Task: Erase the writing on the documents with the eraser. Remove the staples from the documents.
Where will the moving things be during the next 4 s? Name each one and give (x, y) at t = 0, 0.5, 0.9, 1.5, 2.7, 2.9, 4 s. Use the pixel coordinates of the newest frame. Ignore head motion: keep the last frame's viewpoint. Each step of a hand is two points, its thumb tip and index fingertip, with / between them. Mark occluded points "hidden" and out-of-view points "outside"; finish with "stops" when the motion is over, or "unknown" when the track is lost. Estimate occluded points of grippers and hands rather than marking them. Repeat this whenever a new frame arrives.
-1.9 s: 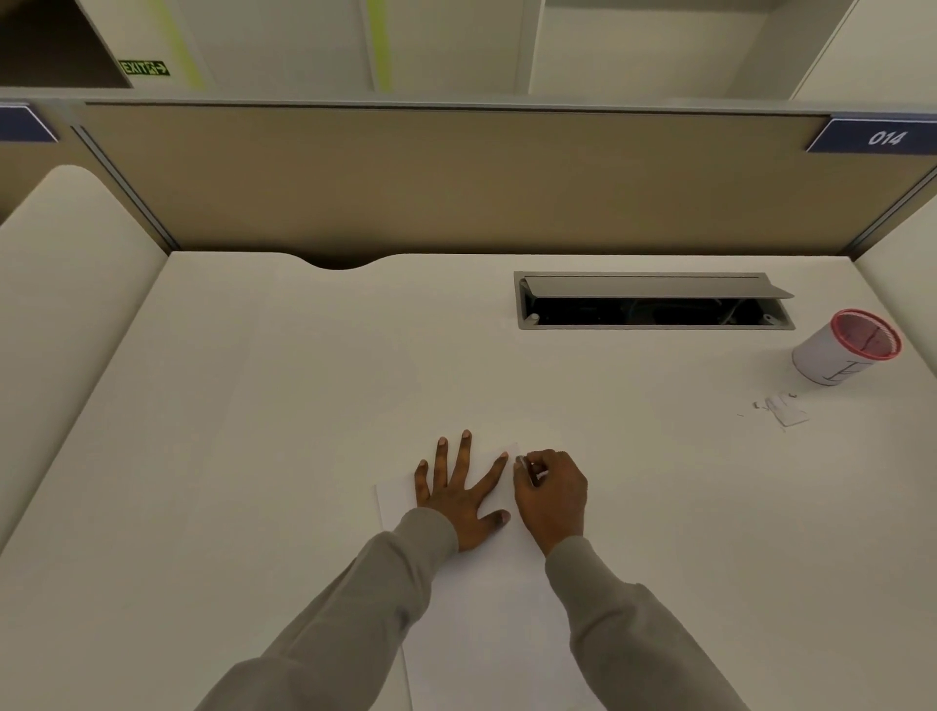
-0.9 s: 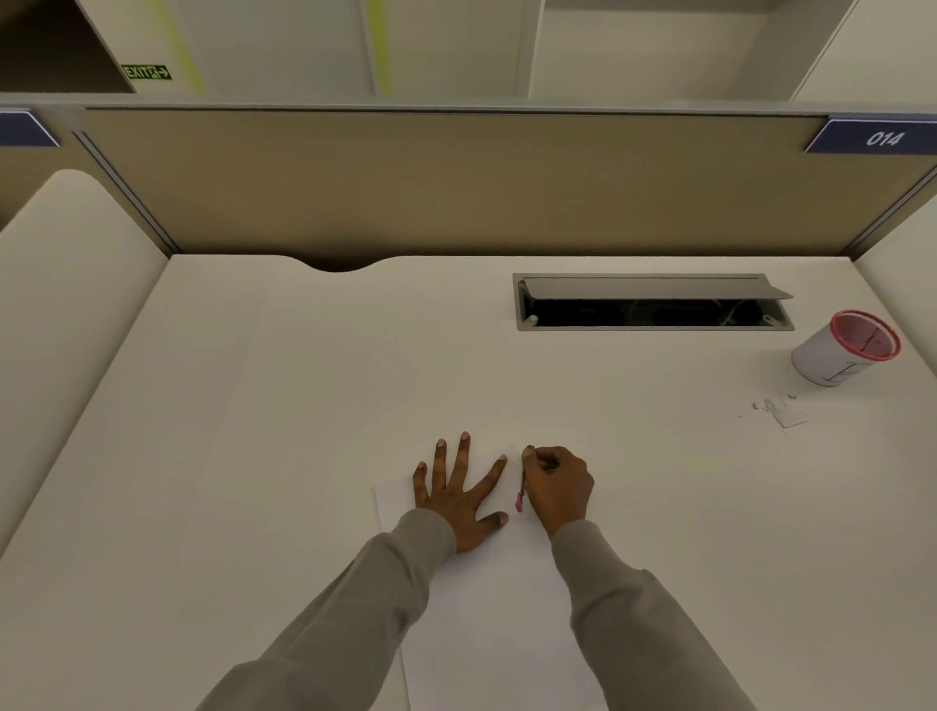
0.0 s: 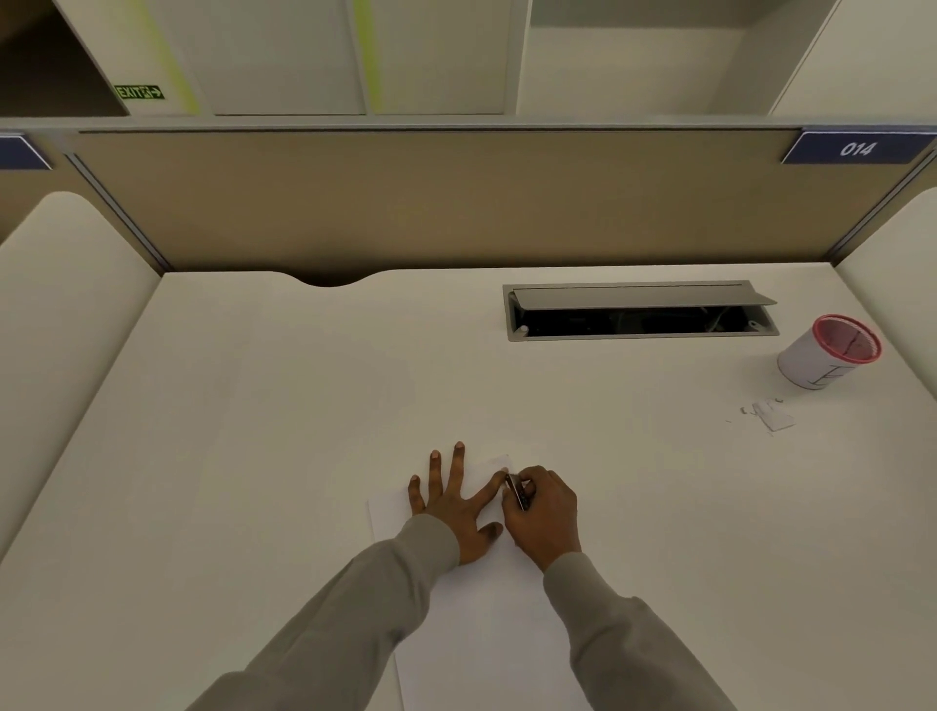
small pink and silver stapler: (518, 493) (560, 448) (603, 372) stops
stack of white printed documents: (474, 601) (473, 582) (471, 571) (472, 552) (493, 576) (482, 594) (489, 594)
left hand: (499, 523)/(500, 468) (497, 523)/(490, 461) (498, 525)/(492, 464) (498, 525)/(493, 463) (473, 490)/(436, 440) (423, 526)/(369, 505) (415, 509)/(414, 519)
right hand: (507, 489)/(516, 485) (567, 435)/(572, 418) (620, 372)/(623, 380) (603, 370)/(612, 379) (529, 484)/(551, 461) (515, 508)/(542, 493) (524, 500)/(532, 501)

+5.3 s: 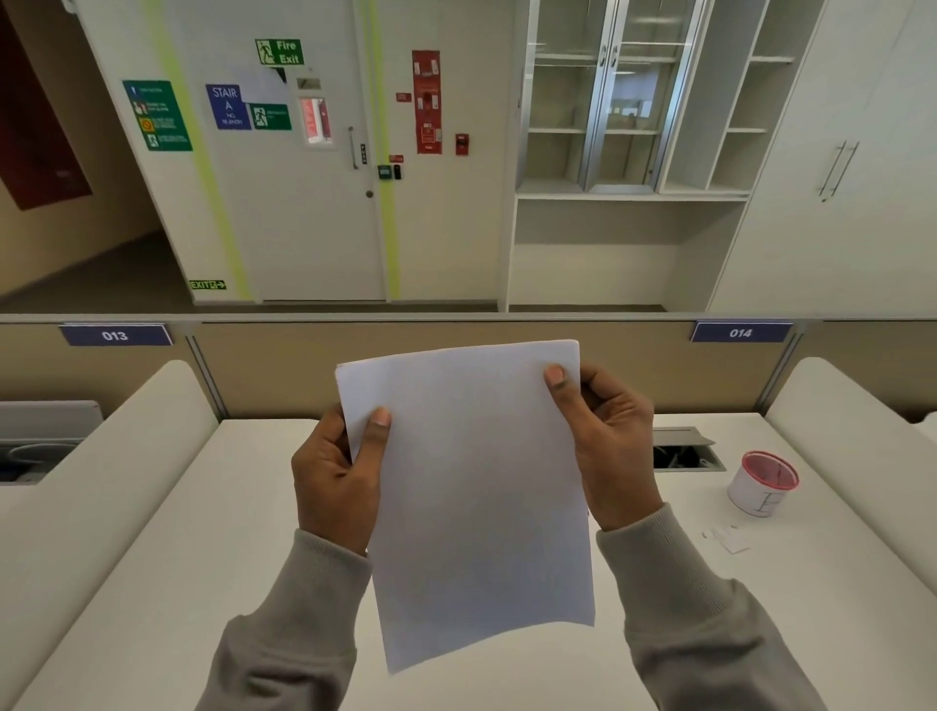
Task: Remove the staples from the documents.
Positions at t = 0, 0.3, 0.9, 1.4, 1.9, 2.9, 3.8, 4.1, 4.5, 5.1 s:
stack of white printed documents: (477, 495) (488, 486) (518, 493) (516, 488) (500, 497) (493, 498) (496, 509) (495, 501) (493, 496) (519, 489)
left hand: (380, 412)/(385, 411) (420, 382)/(371, 336) (538, 390)/(538, 377) (542, 389)/(532, 383) (532, 392)/(524, 389) (524, 398)/(513, 397) (521, 404)/(519, 398) (524, 400)/(522, 398) (521, 406)/(515, 399) (550, 403)/(519, 368)
right hand: (558, 374)/(545, 371) (553, 384)/(540, 383) (557, 405)/(557, 385) (566, 403)/(561, 388) (550, 404)/(540, 390) (540, 408)/(532, 393) (542, 414)/(538, 394) (541, 416)/(537, 398) (541, 413)/(540, 393) (554, 406)/(560, 385)

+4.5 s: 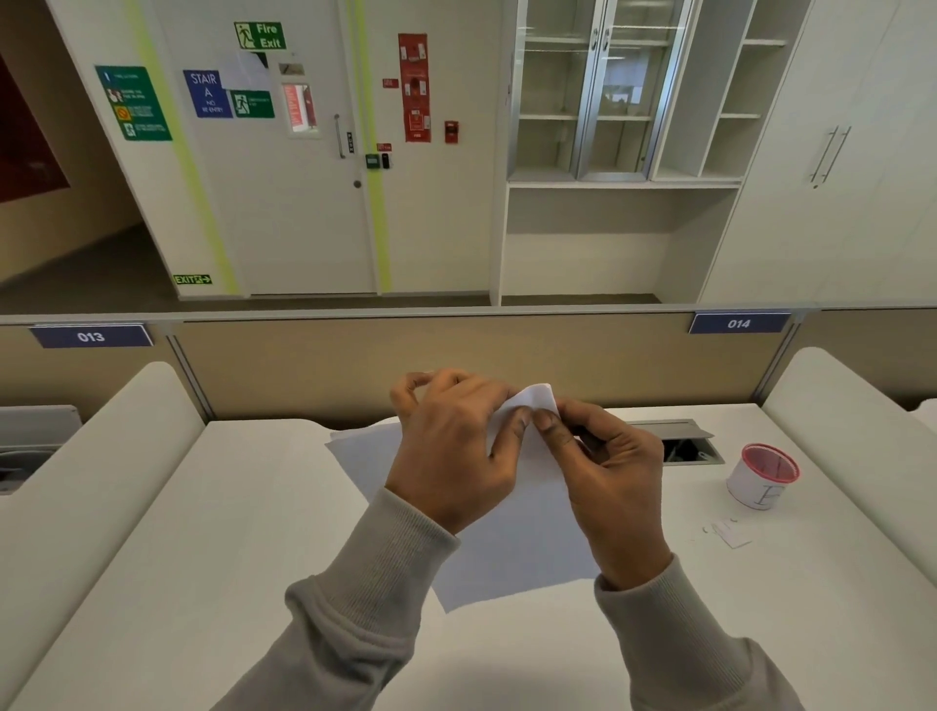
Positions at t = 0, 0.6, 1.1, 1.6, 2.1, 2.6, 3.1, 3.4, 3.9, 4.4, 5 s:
stack of white printed documents: (495, 513) (522, 505) (498, 495) (516, 497) (501, 485) (497, 503) (491, 493) (491, 487) (494, 506) (492, 488) (490, 513)
left hand: (522, 412)/(516, 405) (554, 412)/(520, 373) (505, 393)/(503, 370) (473, 390)/(482, 381) (476, 393)/(486, 387) (476, 389)/(486, 390) (470, 390)/(480, 389) (470, 390)/(479, 385) (476, 395)/(481, 387) (476, 398)/(482, 385) (481, 405)/(488, 406)
right hand: (544, 420)/(543, 399) (558, 413)/(564, 389) (504, 426)/(518, 393) (512, 391)/(515, 388) (501, 391)/(496, 392) (499, 392)/(494, 397) (497, 390)/(490, 397) (501, 386)/(491, 396) (503, 388)/(492, 401) (503, 396)/(497, 396) (505, 404)/(497, 409)

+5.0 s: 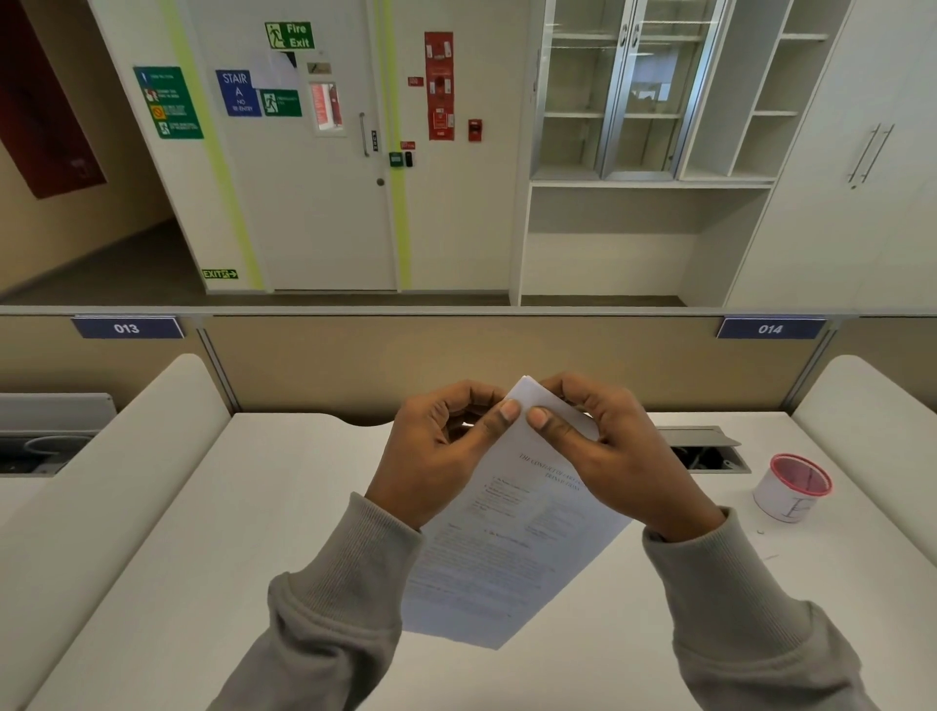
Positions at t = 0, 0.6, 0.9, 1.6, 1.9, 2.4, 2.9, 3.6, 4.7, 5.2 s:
stack of white printed documents: (515, 516) (507, 508) (508, 514) (512, 516) (520, 518) (526, 511) (536, 500) (547, 465) (578, 430) (595, 435)
left hand: (509, 407)/(515, 408) (506, 399)/(517, 397) (506, 403)/(516, 397) (536, 418)/(538, 390) (540, 416)/(538, 386) (535, 411)/(532, 382) (543, 400)/(537, 376) (542, 386)/(537, 369) (532, 376)/(534, 367) (536, 380)/(541, 372)
right hand: (533, 406)/(524, 411) (531, 404)/(535, 407) (541, 403)/(541, 404) (557, 414)/(557, 406) (571, 407)/(561, 411) (557, 400)/(557, 410) (563, 391)/(564, 400) (565, 377)/(561, 393) (675, 426)/(664, 431) (771, 517)/(764, 520)

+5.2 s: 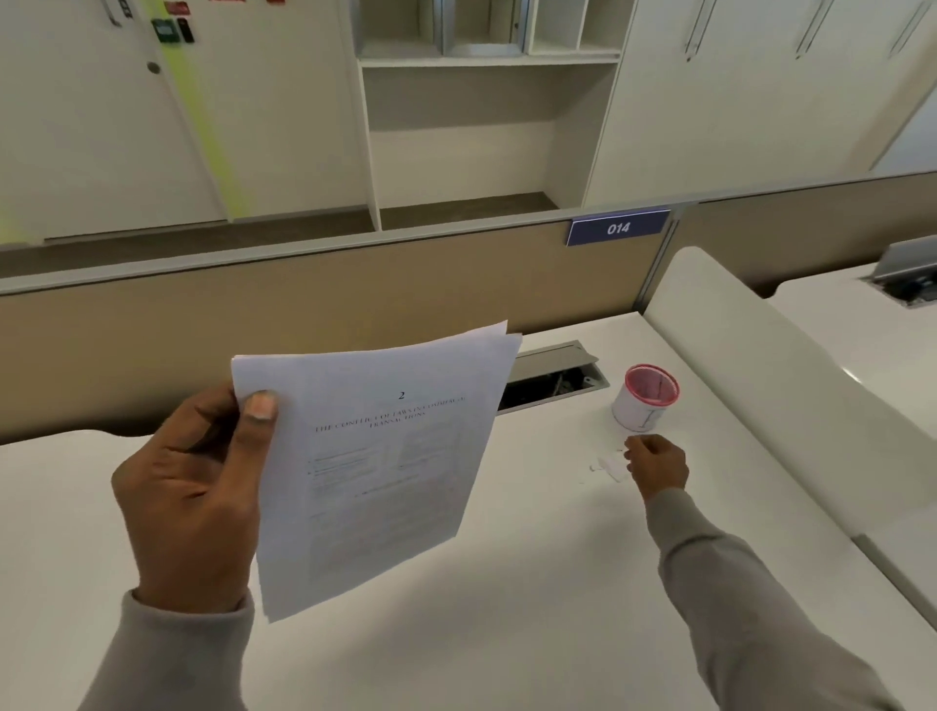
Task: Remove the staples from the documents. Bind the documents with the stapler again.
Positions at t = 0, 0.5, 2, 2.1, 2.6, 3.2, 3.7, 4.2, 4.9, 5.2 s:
stack of white printed documents: (373, 466) (377, 447) (249, 532) (246, 542) (259, 582) (297, 593) (309, 582) (291, 559) (309, 575) (314, 564)
left hand: (258, 399)/(259, 388) (267, 393)/(271, 379) (14, 456)/(32, 430) (10, 481)/(32, 442) (163, 580)/(174, 569) (213, 600)/(223, 571) (223, 601)/(223, 568) (189, 577)/(110, 548) (180, 587)/(177, 568) (180, 587)/(181, 584)
right hand: (628, 445)/(621, 448) (634, 466)/(629, 468) (359, 457)/(354, 416) (349, 462)/(347, 430) (324, 530)/(320, 505) (353, 565)/(363, 531) (363, 566)/(370, 535) (357, 517)/(354, 504) (409, 521)/(417, 484) (425, 547)/(424, 504)

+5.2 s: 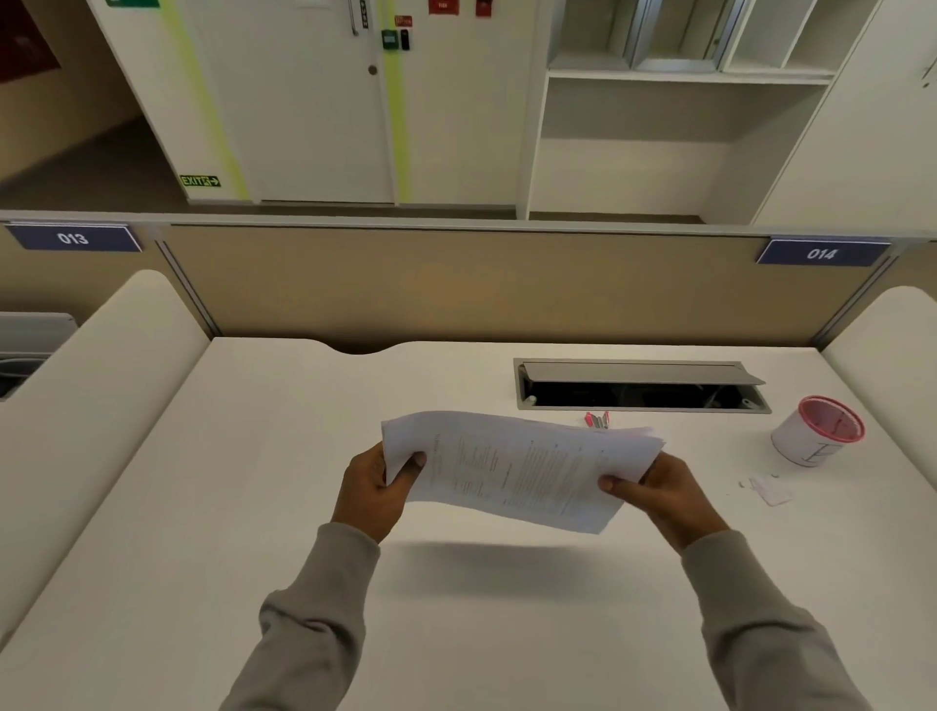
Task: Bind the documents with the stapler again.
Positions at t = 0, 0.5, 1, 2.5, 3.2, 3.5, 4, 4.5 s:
stack of white printed documents: (512, 468) (503, 471) (505, 475) (501, 451) (492, 485) (496, 479) stops
left hand: (419, 452)/(425, 448) (425, 479)/(424, 473) (429, 488)/(427, 478) (411, 412)/(411, 403) (416, 433)/(434, 432) (424, 451)/(444, 441) (426, 464)/(444, 455) (429, 458)/(445, 442)
right hand: (602, 484)/(603, 451) (569, 481)/(577, 467) (569, 485)/(577, 472) (533, 413)/(536, 415) (549, 462)/(550, 443) (542, 476)/(549, 449) (536, 476)/(544, 452) (534, 478)/(541, 458)

